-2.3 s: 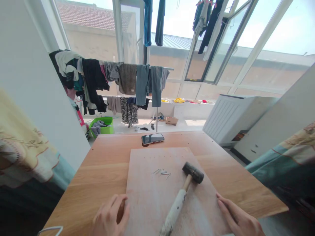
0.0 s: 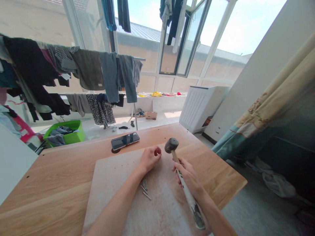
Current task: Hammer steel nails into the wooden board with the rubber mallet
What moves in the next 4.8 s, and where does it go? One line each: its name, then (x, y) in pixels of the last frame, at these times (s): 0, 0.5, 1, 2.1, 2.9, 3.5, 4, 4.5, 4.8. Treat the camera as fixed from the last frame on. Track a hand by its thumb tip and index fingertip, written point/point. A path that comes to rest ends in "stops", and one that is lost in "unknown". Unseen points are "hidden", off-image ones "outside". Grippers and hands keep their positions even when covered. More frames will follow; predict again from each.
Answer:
rubber mallet with white handle: (183, 179) (181, 179) (181, 179) (180, 180) (181, 181) (180, 180) (180, 180) (181, 179) (174, 179)
steel nail: hidden hidden hidden hidden hidden (147, 183) (153, 151) (154, 155) (153, 155)
left hand: (159, 156)/(162, 155) (160, 155)/(161, 150) (160, 155)/(162, 150) (156, 163)/(154, 161) (144, 190)/(145, 185) (145, 190)/(146, 183) (155, 154)/(154, 153) (154, 156)/(155, 156) (154, 157)/(155, 152)
right hand: (173, 163)/(173, 167) (175, 162)/(173, 169) (174, 164)/(172, 169) (171, 163)/(171, 170) (170, 164)/(170, 171) (170, 164)/(171, 170) (170, 164)/(170, 168) (171, 164)/(168, 160) (164, 164)/(161, 161)

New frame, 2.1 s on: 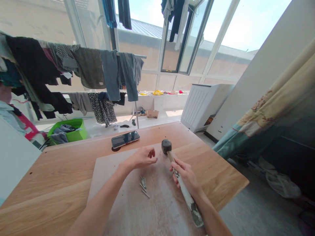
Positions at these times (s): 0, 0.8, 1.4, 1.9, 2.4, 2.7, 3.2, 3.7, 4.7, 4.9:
rubber mallet with white handle: (180, 178) (179, 180) (178, 179) (179, 178) (179, 177) (171, 177) (170, 181) (171, 181) (174, 180) (174, 180)
steel nail: hidden hidden (145, 181) (153, 149) (153, 153) stops
left hand: (155, 161)/(153, 159) (143, 188)/(144, 183) (144, 188)/(145, 181) (154, 152)/(153, 151) (153, 155)/(155, 154) (153, 155)/(155, 150) (153, 155)/(155, 146) (153, 155)/(155, 148) (148, 187)/(151, 187) (148, 185)/(152, 190)
right hand: (170, 162)/(171, 168) (169, 163)/(169, 169) (169, 162)/(170, 169) (169, 163)/(169, 167) (170, 163)/(167, 159) (163, 163)/(160, 160) (162, 166)/(163, 173) (162, 165)/(162, 172) (166, 161)/(166, 167) (167, 161)/(167, 168)

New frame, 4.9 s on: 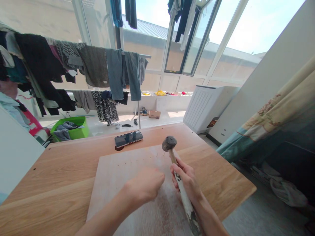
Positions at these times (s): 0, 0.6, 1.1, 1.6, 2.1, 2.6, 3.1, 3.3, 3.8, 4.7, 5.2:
rubber mallet with white handle: (180, 182) (179, 182) (174, 183) (171, 186) (176, 183) (176, 182) (177, 181) (176, 181) (168, 184) (171, 182) (176, 180)
steel nail: hidden hidden hidden hidden hidden hidden (146, 151) (144, 156) (144, 157) stops
left hand: (152, 186)/(156, 192) (150, 155)/(152, 155) (150, 157)/(154, 154) (148, 158)/(153, 152) (152, 174)/(151, 170) (158, 192)/(162, 193) (147, 155)/(149, 154) (144, 156)/(144, 157) (143, 159)/(146, 154) (143, 165)/(142, 160) (161, 202)/(163, 198)
right hand: (172, 163)/(172, 170) (170, 165)/(171, 170) (166, 169)/(164, 173) (162, 173)/(163, 178) (168, 167)/(167, 170) (168, 166)/(168, 171) (169, 164)/(170, 170) (168, 165)/(169, 171) (161, 172)/(159, 178) (165, 168)/(162, 172) (169, 163)/(169, 170)

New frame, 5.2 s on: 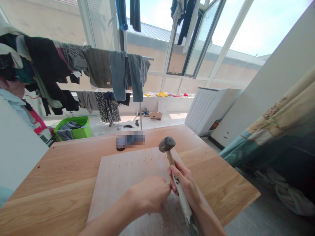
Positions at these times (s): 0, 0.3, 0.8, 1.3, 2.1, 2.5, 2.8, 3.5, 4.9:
rubber mallet with white handle: (178, 182) (178, 182) (176, 181) (176, 182) (171, 184) (157, 187) (156, 188) (165, 182) (168, 182)
steel nail: hidden hidden (152, 161) (139, 159) (138, 160) (137, 160) (136, 160) hidden (137, 162)
steel nail: hidden hidden (157, 198) (157, 198) (157, 198) (157, 198) (157, 198) (157, 198) (131, 159)
left hand: (162, 204)/(164, 200) (158, 196)/(161, 197) (152, 164)/(154, 164) (139, 159)/(140, 160) (137, 161)/(139, 161) (136, 162)/(139, 159) (134, 162)/(139, 158) (144, 171)/(145, 168) (132, 159)/(132, 159)
right hand: (171, 165)/(170, 172) (171, 165)/(171, 170) (171, 165)/(168, 170) (169, 166)/(168, 173) (163, 169)/(164, 177) (149, 176)/(149, 181) (149, 177)/(149, 182) (160, 166)/(158, 174) (163, 165)/(160, 170)

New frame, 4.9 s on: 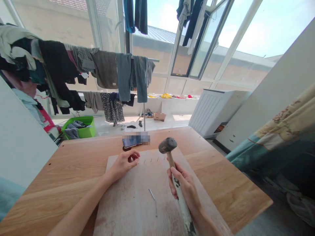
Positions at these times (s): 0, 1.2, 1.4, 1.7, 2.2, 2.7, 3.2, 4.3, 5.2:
rubber mallet with white handle: (177, 184) (159, 192) (159, 193) (159, 192) (170, 183) (170, 185) (169, 185) (153, 186) (153, 189)
steel nail: (152, 195) (152, 195) (152, 195) (152, 195) (152, 195) (138, 178) (125, 164) (133, 160) (132, 163)
left hand: (138, 160)/(138, 159) (135, 164)/(140, 156) (135, 164)/(140, 158) (135, 164)/(139, 159) (147, 173)/(146, 170) (145, 193)/(146, 194) (122, 166)/(123, 169) (133, 164)/(135, 160) (134, 167)/(133, 159)
right hand: (171, 167)/(168, 171) (151, 180)/(149, 186) (151, 180)/(149, 186) (151, 179)/(149, 185) (164, 167)/(162, 175) (164, 168)/(162, 176) (163, 169)/(162, 178) (146, 171)/(146, 179) (146, 176)/(146, 183)

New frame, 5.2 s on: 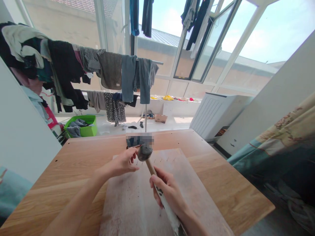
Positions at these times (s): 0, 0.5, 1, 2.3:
rubber mallet with white handle: (159, 189) (177, 181) (167, 185) (151, 195)
steel nail: (160, 212) (150, 183) (141, 161) (129, 162)
left hand: (138, 166)/(138, 159) (158, 214)/(162, 212) (136, 178)/(138, 178) (131, 166)/(131, 168)
right hand: (152, 175)/(152, 183) (172, 160)/(169, 166) (160, 169)/(156, 170) (141, 182)/(142, 189)

